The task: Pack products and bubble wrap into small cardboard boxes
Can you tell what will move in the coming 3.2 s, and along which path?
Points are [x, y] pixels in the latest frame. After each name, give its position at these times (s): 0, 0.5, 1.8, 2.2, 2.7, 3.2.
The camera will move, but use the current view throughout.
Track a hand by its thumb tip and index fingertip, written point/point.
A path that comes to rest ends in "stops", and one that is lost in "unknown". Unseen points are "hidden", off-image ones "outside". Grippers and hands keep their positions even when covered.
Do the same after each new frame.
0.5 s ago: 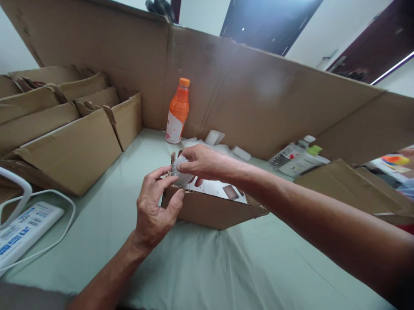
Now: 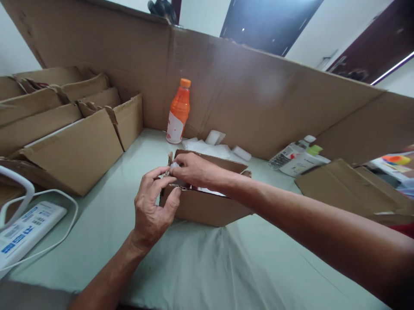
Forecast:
small open cardboard box with white product: [208, 196] [209, 199] [249, 230] [233, 222] [364, 284] outside
folded piece of bubble wrap: [175, 169] [174, 170] [209, 199] [211, 199] [317, 222] hidden
left hand: [176, 187]/[177, 181] [173, 191]/[171, 177] [206, 223]/[205, 210] [199, 224]/[191, 213] [307, 240]/[298, 231] [387, 276]/[379, 253]
right hand: [174, 172]/[173, 176] [173, 172]/[172, 172] [275, 267]/[279, 246] [281, 276]/[281, 212] outside outside

